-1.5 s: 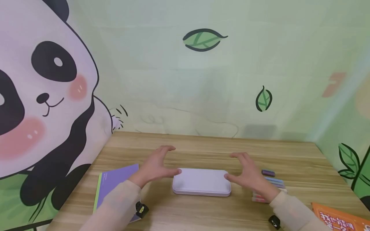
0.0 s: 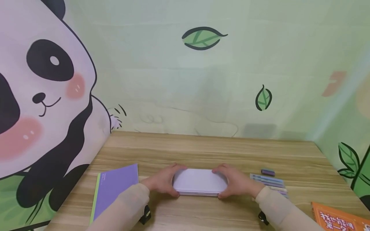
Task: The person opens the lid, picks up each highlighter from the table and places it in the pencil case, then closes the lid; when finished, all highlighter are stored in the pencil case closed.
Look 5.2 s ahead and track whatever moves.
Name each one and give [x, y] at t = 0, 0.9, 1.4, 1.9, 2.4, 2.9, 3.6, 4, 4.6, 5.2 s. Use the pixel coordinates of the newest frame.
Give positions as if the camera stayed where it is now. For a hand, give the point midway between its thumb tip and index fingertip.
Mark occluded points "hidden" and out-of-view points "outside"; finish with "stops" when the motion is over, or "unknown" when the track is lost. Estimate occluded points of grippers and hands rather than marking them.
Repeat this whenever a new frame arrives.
pale lavender pencil case: [200, 182] [201, 180] [202, 175] stops
left hand: [181, 176] [177, 170] stops
right hand: [211, 179] [216, 162] [219, 153] [219, 152] [224, 150] [241, 152] [253, 169] [253, 170] [252, 171] [250, 170]

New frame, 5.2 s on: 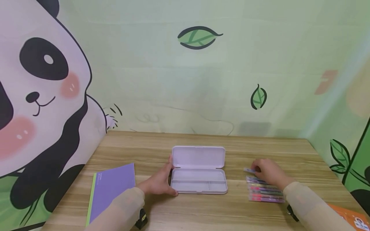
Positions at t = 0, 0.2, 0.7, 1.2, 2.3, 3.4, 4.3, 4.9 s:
blue highlighter: [256, 171] [253, 171] [236, 170] [214, 169] [195, 178] [198, 178] stops
right hand: [245, 167] [242, 167] [228, 166] [209, 166] [191, 171] [218, 170] [246, 171] [246, 172]

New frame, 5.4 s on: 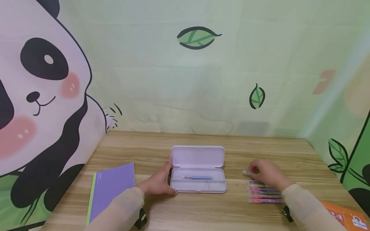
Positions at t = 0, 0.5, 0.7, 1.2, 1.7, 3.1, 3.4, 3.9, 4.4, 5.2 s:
gray-green highlighter: [254, 173] [245, 173] [238, 172] [219, 168] [201, 169] [197, 171] stops
right hand: [243, 169] [234, 168] [229, 167] [211, 166] [194, 166] [206, 167] [217, 168] [233, 170] [246, 174] [250, 175]

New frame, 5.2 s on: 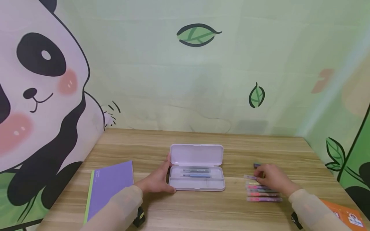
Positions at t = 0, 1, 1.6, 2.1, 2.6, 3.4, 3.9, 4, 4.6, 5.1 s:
purple highlighter: [257, 178] [245, 173] [220, 168] [197, 171] stops
right hand: [248, 174] [237, 169] [214, 165] [195, 168] [193, 166] [213, 166] [231, 167] [234, 168] [247, 175] [250, 176]

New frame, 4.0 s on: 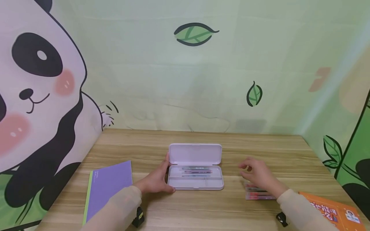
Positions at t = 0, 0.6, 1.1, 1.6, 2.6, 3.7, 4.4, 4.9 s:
yellow highlighter: [259, 183] [259, 183] [257, 180] [256, 178] [226, 170] [196, 173] stops
right hand: [233, 166] [245, 173] [248, 175] [247, 173] [219, 166] [192, 166] [204, 168] [221, 169]

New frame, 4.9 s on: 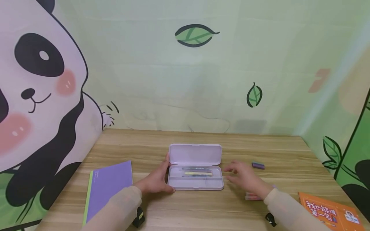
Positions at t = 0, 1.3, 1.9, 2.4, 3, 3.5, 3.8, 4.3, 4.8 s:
pink highlighter: hidden [258, 185] [257, 181] [244, 172] [229, 167] [212, 164] [203, 166] [199, 169] [201, 169]
right hand: [221, 170] [249, 177] [246, 175] [236, 169] [221, 164] [207, 161] [199, 163] [196, 163] [204, 164]

